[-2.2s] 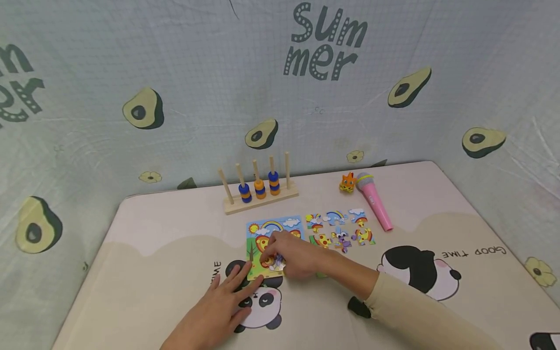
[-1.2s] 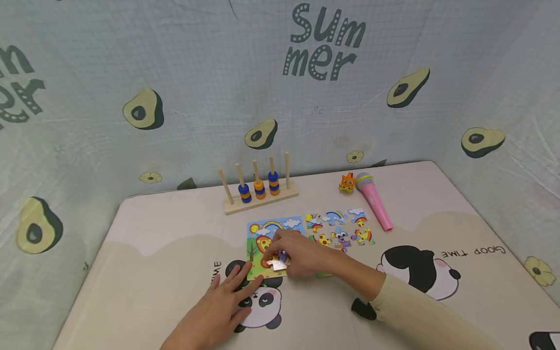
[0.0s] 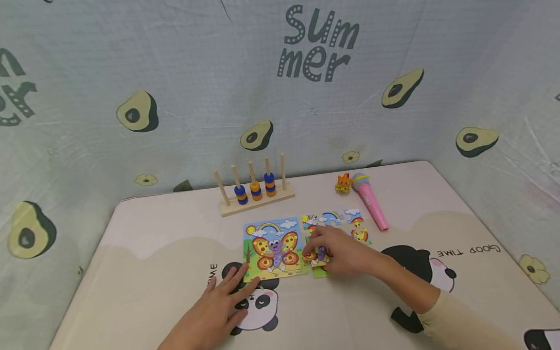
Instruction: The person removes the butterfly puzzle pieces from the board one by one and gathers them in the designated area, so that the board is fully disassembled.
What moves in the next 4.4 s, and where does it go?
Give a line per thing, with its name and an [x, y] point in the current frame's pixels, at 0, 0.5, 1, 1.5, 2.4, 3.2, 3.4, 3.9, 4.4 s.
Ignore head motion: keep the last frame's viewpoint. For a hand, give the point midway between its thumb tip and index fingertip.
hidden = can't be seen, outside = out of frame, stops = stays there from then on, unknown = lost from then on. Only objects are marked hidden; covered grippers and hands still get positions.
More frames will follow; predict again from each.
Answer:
puzzle piece with purple butterfly body: [319, 257] [331, 258] [341, 259] [344, 262] [345, 263] hidden hidden hidden hidden
right hand: [313, 261] [328, 261] [338, 263] [341, 265] [342, 266] [312, 262] [301, 262] [286, 262] [286, 263]

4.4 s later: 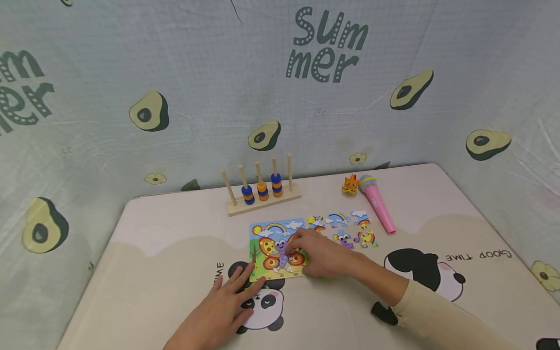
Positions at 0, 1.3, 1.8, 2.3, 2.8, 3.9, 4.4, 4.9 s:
corner puzzle piece with orange lower wing: [297, 262] [300, 259] [313, 259] [323, 256] [331, 255] [350, 253] [361, 255] [366, 257]
right hand: [292, 263] [296, 262] [308, 261] [316, 260] [323, 259] [345, 255] [354, 257] [359, 259]

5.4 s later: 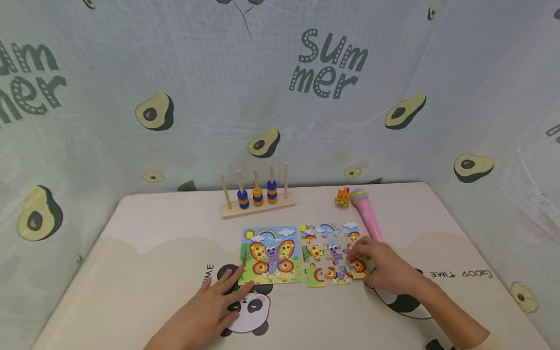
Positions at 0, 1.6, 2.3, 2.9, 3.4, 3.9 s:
right hand: [352, 270] [353, 274] [353, 276] [354, 274] [350, 275] [342, 264]

